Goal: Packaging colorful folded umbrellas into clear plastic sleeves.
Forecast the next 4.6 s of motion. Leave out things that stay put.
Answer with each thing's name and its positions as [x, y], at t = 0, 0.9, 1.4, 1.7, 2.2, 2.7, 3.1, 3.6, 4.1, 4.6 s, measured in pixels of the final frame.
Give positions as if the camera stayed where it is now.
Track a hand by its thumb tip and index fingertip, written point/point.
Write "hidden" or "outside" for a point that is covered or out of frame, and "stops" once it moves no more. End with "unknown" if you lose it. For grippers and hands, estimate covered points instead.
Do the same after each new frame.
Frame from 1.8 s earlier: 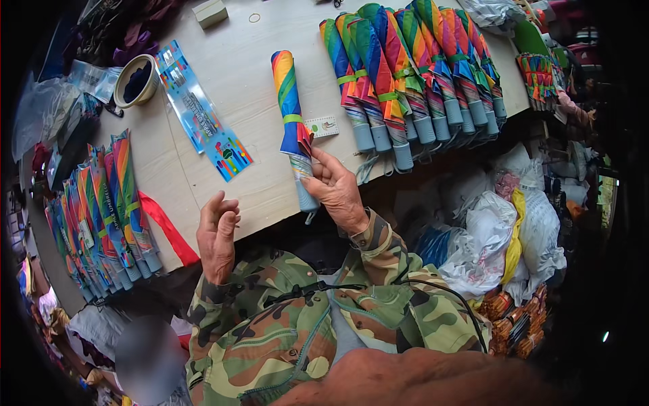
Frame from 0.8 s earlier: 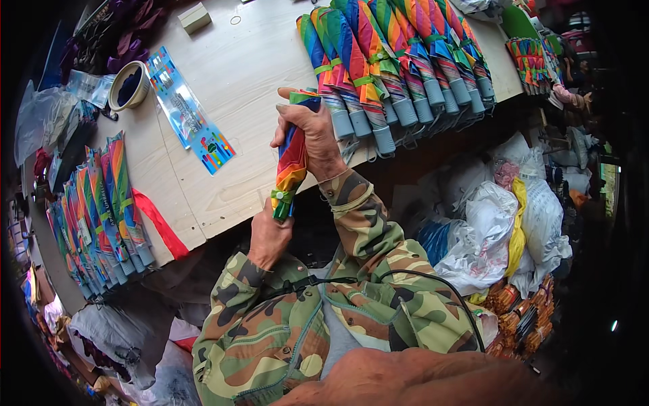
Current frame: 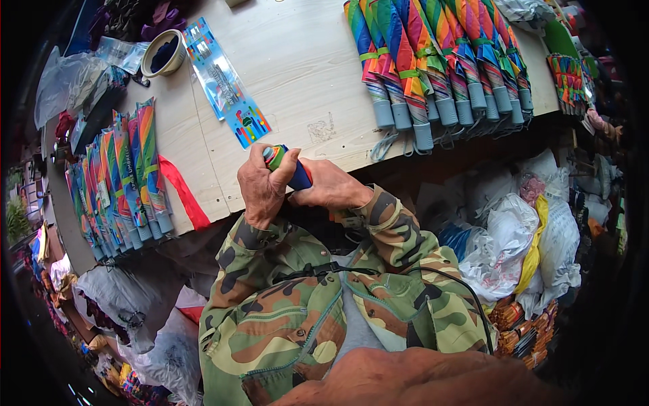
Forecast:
folded rainbow umbrella: [302, 179] [339, 191] [344, 193] [332, 182] [330, 169] [338, 167] [336, 169] [320, 179] [315, 194] [310, 192]
clear printed plastic sleeve: [228, 91] [226, 81] [231, 87] [228, 96] [229, 97] [230, 99] [229, 98] [231, 98] [243, 111] [245, 115]
left hand: [299, 153]/[278, 153] [246, 142]/[246, 127] [255, 140]/[249, 137] [270, 144]/[262, 146] [263, 141]/[267, 145] [264, 138]/[269, 144] [266, 137]/[261, 145] [253, 132]/[243, 130] [265, 154]/[291, 139] [293, 145]/[292, 143]
right hand: [296, 201]/[298, 189] [320, 192]/[319, 168] [337, 202]/[331, 167] [323, 196]/[325, 147] [326, 177]/[319, 138] [330, 171]/[309, 152] [327, 174]/[309, 152] [319, 187]/[305, 161] [315, 196]/[298, 180] [299, 179]/[292, 178]

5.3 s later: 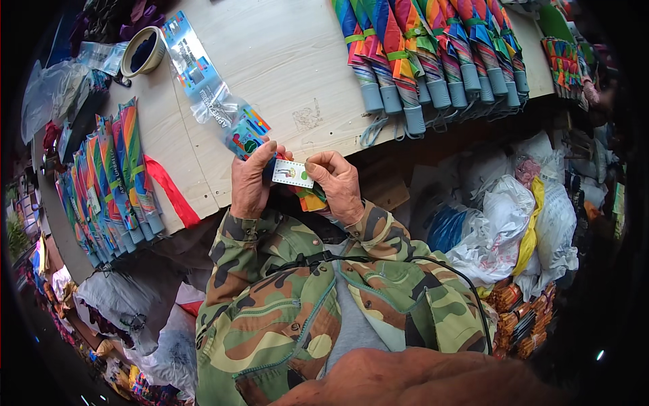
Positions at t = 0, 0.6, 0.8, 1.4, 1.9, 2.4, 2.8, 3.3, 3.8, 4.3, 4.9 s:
folded rainbow umbrella: [290, 178] [284, 181] [274, 176] [214, 174] [211, 147] [62, 234] [70, 222] stops
folded rainbow umbrella: [399, 56] [399, 56] [399, 56] [399, 56] [399, 56] [399, 56] [399, 56] [395, 55] [342, 97] [330, 134] [321, 140]
clear printed plastic sleeve: [221, 111] [216, 127] [204, 122] [135, 145] [195, 136] [59, 225] [68, 216] stops
left hand: [269, 144]/[270, 139] [275, 164]/[266, 148] [232, 150]/[254, 136] [184, 147]/[195, 137] [256, 166]/[265, 155] [99, 243]/[96, 254] [89, 245]/[80, 254] [194, 165]/[181, 149] [329, 136]/[331, 120] [313, 182]/[299, 167] [324, 197]/[306, 175]
right hand: [310, 164]/[310, 163] [288, 194]/[293, 180] [286, 190]/[293, 181] [283, 215]/[287, 181] [244, 203]/[255, 157] [287, 180]/[294, 153] [383, 97]/[393, 86] [392, 81]/[411, 54] [336, 145]/[361, 103] [356, 69]/[338, 56] [307, 90]/[310, 86]

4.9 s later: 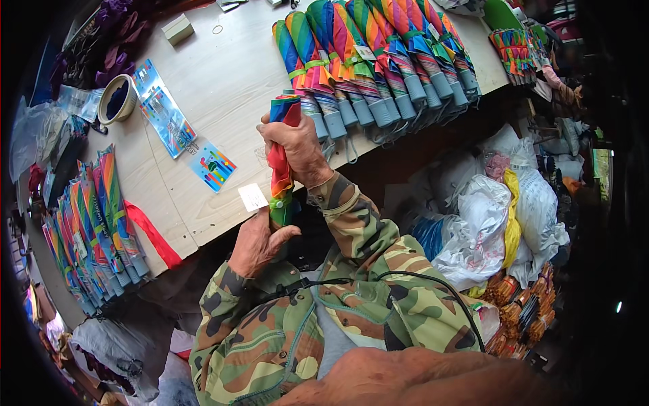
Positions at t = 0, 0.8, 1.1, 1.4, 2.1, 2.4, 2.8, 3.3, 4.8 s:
folded rainbow umbrella: [281, 171] [265, 205] [291, 193] [288, 197] [290, 199] [274, 200] [285, 192] [285, 190] [278, 199]
left hand: [293, 225]/[275, 207] [212, 170]/[213, 176] [224, 182]/[219, 167] [217, 183]/[214, 172] [218, 185]/[214, 182] [223, 181]/[219, 180] [224, 180]/[221, 181] [225, 179]/[226, 179] [218, 169]/[204, 164]
right hand: [263, 127]/[266, 123] [264, 219]/[266, 198] [281, 198]/[289, 184] [278, 204]/[287, 189] [280, 212]/[281, 177] [278, 217]/[265, 176] [285, 206]/[274, 165] [294, 198]/[272, 175] [289, 208]/[268, 186]

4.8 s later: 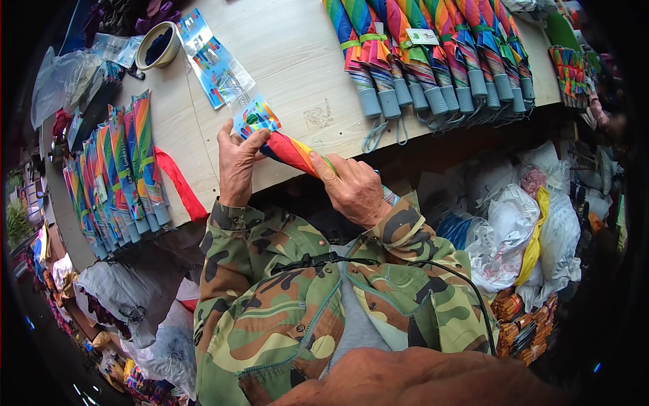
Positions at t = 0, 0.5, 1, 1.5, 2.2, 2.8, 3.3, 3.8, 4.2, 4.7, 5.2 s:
folded rainbow umbrella: [324, 167] [312, 185] [310, 182] [306, 184] [302, 180] [301, 181] [292, 181] [290, 163] [281, 165] [247, 170] [236, 175]
clear printed plastic sleeve: [235, 90] [251, 94] [232, 107] [232, 105] [232, 106] [238, 117] [219, 119] [210, 113] [220, 113] [180, 129] [179, 138]
left hand: [262, 126]/[247, 120] [260, 151]/[281, 133] [255, 145]/[277, 121] [255, 141]/[266, 123] [263, 134]/[270, 134] [281, 158]/[285, 152] [241, 145]/[259, 141] [234, 138]/[252, 132] [258, 145]/[278, 138] [214, 136]/[228, 129] [211, 143]/[234, 136]
right hand: [330, 178]/[314, 152] [312, 193]/[297, 174] [313, 187]/[296, 185] [299, 180]/[288, 174] [307, 195]/[317, 181] [299, 186]/[305, 181] [283, 195]/[298, 184] [279, 177]/[297, 165] [268, 177]/[281, 160] [293, 209]/[298, 172] [285, 210]/[287, 193]

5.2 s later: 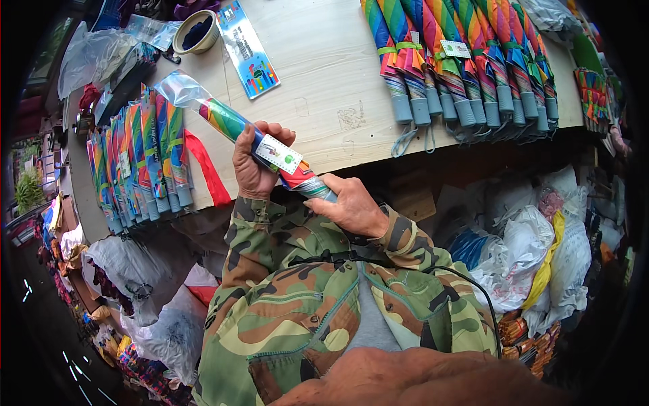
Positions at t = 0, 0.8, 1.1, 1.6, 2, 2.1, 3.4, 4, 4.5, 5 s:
folded rainbow umbrella: [276, 156] [232, 131] [153, 144] [109, 161] [103, 162] [103, 162] hidden hidden hidden hidden
folded rainbow umbrella: [410, 53] [410, 53] [410, 53] [410, 53] [409, 56] [413, 57] [363, 153] [362, 156] [351, 163] [358, 156]
clear printed plastic sleeve: [220, 117] [218, 118] [146, 130] [109, 154] [102, 156] [102, 156] hidden hidden hidden hidden
left hand: [245, 130]/[269, 126] [274, 144]/[284, 145] [183, 166]/[188, 169] [118, 191]/[106, 199] [179, 147]/[164, 138] [229, 136]/[216, 124] [357, 204]/[362, 186] [333, 164]/[307, 118] [267, 86]/[259, 82] [261, 94]/[262, 84]
right hand: [311, 204]/[314, 187] [272, 196]/[294, 146] [287, 205]/[295, 156] [413, 114]/[428, 103] [410, 108]/[427, 95] [411, 106]/[425, 100] [396, 80]/[361, 54] [330, 156]/[331, 149] [334, 170]/[335, 158] [341, 157]/[336, 141]

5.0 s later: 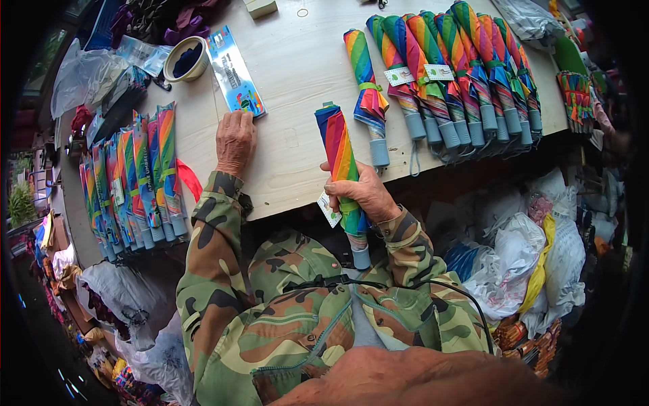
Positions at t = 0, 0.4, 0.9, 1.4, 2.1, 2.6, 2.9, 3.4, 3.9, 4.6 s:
folded rainbow umbrella: [346, 186] [347, 199] [347, 197] [334, 173] [338, 179] [346, 176] [343, 178] [329, 185] [337, 197] [351, 179]
clear printed plastic sleeve: [234, 73] [233, 73] [234, 75] [247, 93] [250, 97] [250, 98] [249, 98] [247, 96] [250, 105] [256, 108]
left hand: [250, 123]/[250, 113] [245, 122]/[248, 107] [237, 115]/[234, 114] [284, 145]/[278, 146] [276, 140]/[278, 143] [276, 144]/[277, 141] [279, 142]/[276, 144] [273, 133]/[252, 125] [264, 144]/[270, 145] [189, 58]/[188, 51]
right hand: [330, 187]/[324, 170] [334, 201]/[324, 183] [336, 198]/[333, 187] [326, 183]/[325, 135] [338, 184]/[316, 156] [338, 179]/[319, 156] [338, 183]/[321, 157] [331, 195]/[323, 163] [335, 210]/[335, 172] [353, 203]/[354, 165]

